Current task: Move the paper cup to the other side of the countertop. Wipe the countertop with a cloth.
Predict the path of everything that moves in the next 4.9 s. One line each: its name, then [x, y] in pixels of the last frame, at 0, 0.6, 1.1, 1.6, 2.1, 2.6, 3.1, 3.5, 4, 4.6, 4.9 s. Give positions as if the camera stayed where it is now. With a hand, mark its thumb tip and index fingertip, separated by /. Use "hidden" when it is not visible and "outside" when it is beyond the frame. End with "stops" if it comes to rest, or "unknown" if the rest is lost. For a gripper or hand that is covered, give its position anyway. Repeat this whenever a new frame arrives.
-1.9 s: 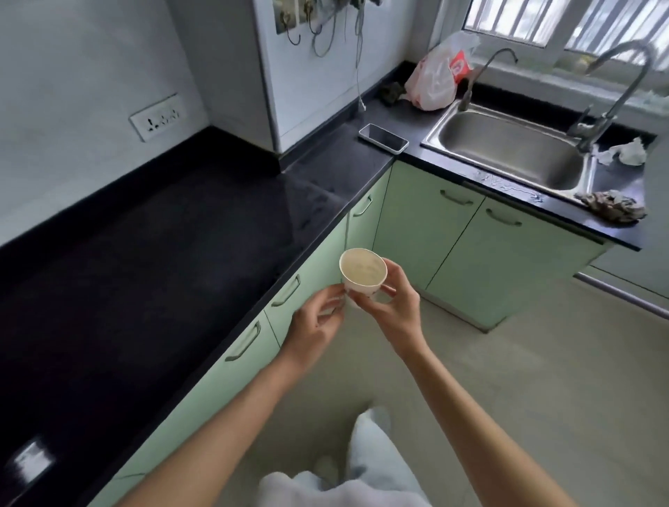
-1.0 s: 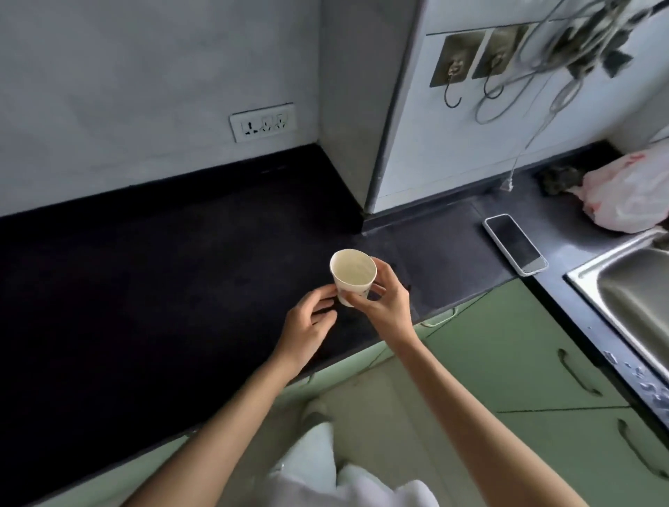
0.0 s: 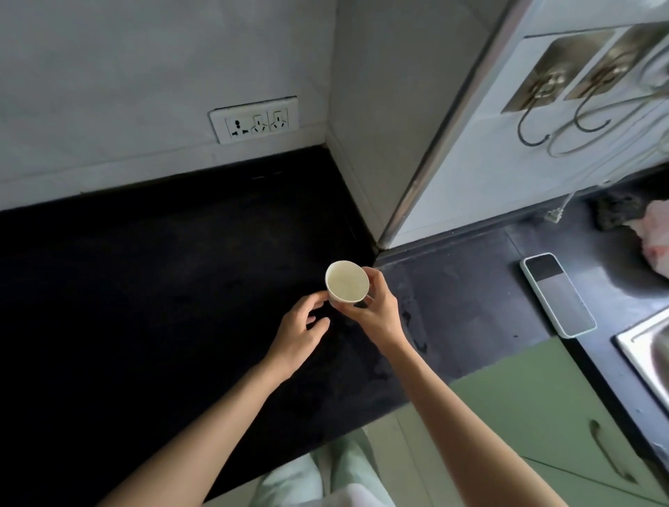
left hand: [326, 318]/[332, 292] [312, 320]/[313, 295] [268, 400]/[259, 375] outside outside outside unknown
right hand: [334, 301]/[356, 270] [364, 319]/[374, 295] [363, 356]/[362, 347] outside/[254, 495] outside outside unknown

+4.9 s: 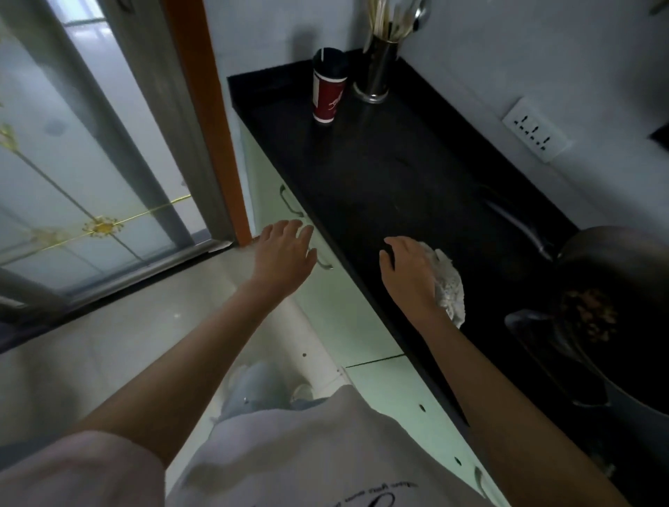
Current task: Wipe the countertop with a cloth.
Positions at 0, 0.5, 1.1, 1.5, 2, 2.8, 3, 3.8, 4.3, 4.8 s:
crumpled off-white cloth: [445, 283] [445, 283] [445, 283] [433, 279] [429, 246] [395, 218] [425, 220] [404, 196] [425, 181] [433, 193]
left hand: [314, 248]/[307, 225] [336, 190]/[341, 174] [340, 200]/[352, 187] [335, 211]/[346, 199] [324, 194]/[334, 180] [319, 198]/[327, 183] stops
right hand: [386, 250]/[390, 239] [383, 225]/[396, 218] [411, 276]/[446, 264] [417, 288]/[446, 265] [422, 243]/[449, 227] [382, 211]/[398, 203] [415, 219]/[435, 205] [390, 191]/[406, 183] [414, 170]/[431, 164] [426, 185]/[443, 174]

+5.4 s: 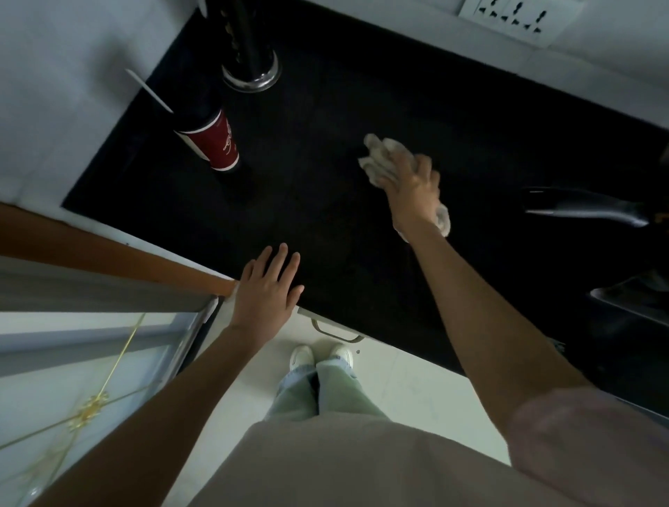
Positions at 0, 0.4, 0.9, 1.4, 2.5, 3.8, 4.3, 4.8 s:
crumpled off-white cloth: [402, 183] [387, 285] [366, 297] [366, 257] [296, 190] [374, 222] [357, 217] [320, 231]
left hand: [298, 287]/[291, 259] [297, 288]/[290, 257] [298, 282]/[290, 258] [281, 275]/[276, 247] [239, 266]/[235, 247] [242, 270]/[234, 245] stops
right hand: [389, 180]/[398, 151] [383, 290]/[382, 266] [353, 304]/[350, 281] [350, 263]/[349, 236] [282, 197]/[278, 168] [367, 229]/[371, 200] [355, 224]/[354, 197] [323, 239]/[314, 210]

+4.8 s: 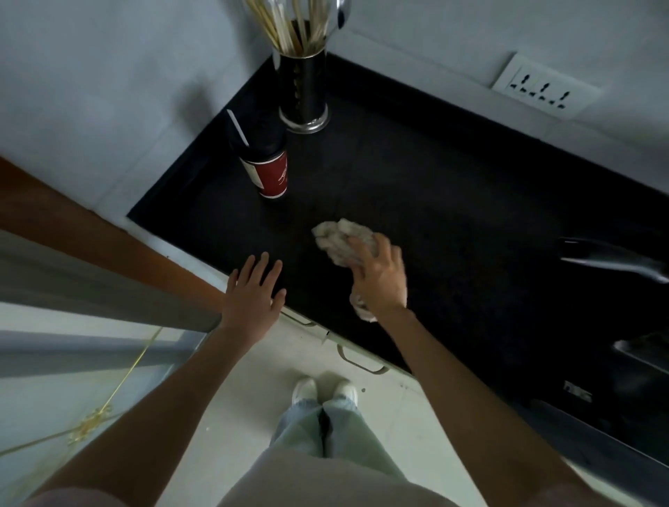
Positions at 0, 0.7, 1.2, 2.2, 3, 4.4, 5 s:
crumpled off-white cloth: [358, 261] [375, 183] [341, 212] [370, 306] [336, 315] [425, 351] [461, 328]
left hand: [281, 289]/[277, 262] [280, 292]/[274, 269] [280, 291]/[274, 267] [279, 293]/[274, 265] [279, 291]/[274, 267] [365, 319]/[373, 293] [391, 305]/[392, 277]
right hand: [359, 269]/[354, 241] [374, 188]/[375, 158] [340, 216]/[331, 191] [362, 308]/[358, 286] [331, 325]/[327, 299] [422, 373]/[433, 343] [458, 339]/[462, 310]

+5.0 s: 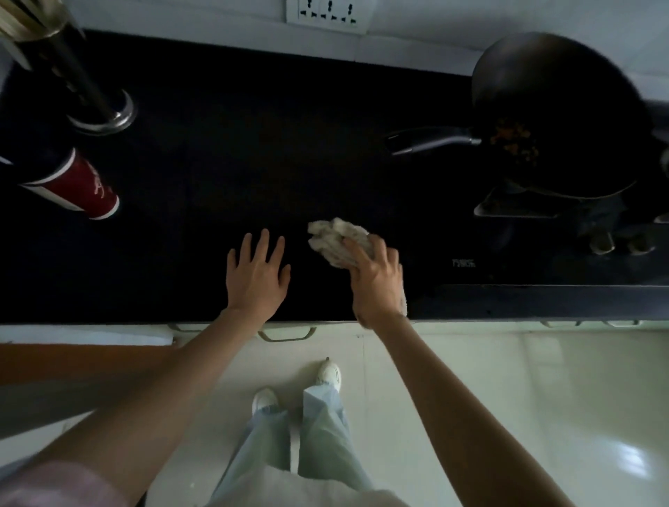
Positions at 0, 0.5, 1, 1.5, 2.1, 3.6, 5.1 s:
crumpled off-white cloth: [355, 258] [373, 230] [357, 198] [347, 147] [326, 113] [290, 199] [296, 108]
left hand: [286, 268]/[277, 242] [285, 269]/[277, 244] [286, 267]/[276, 245] [285, 267]/[277, 246] [285, 265]/[276, 245] [272, 255]/[264, 236] [212, 220]/[205, 196]
right hand: [358, 269]/[349, 242] [369, 233]/[365, 210] [353, 205]/[347, 182] [341, 155]/[341, 130] [321, 117]/[317, 92] [279, 205]/[267, 182] [291, 113]/[291, 87]

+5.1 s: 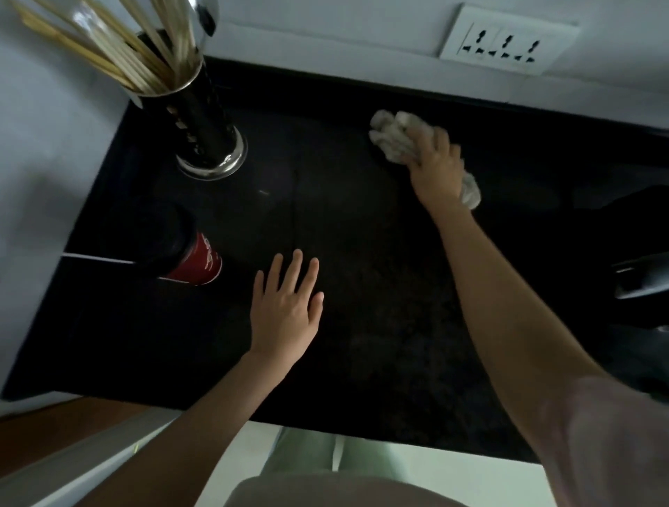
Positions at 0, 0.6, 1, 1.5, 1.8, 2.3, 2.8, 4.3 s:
crumpled off-white cloth: [421, 156] [501, 176] [472, 246] [459, 320] [476, 283] [523, 358] [443, 311] [387, 221]
right hand: [415, 162]/[420, 130] [496, 182]/[506, 151] [467, 249]/[470, 222] [442, 324]/[449, 297] [458, 285]/[471, 255] [507, 357]/[521, 329] [420, 309]/[439, 276] [374, 227]/[388, 191]

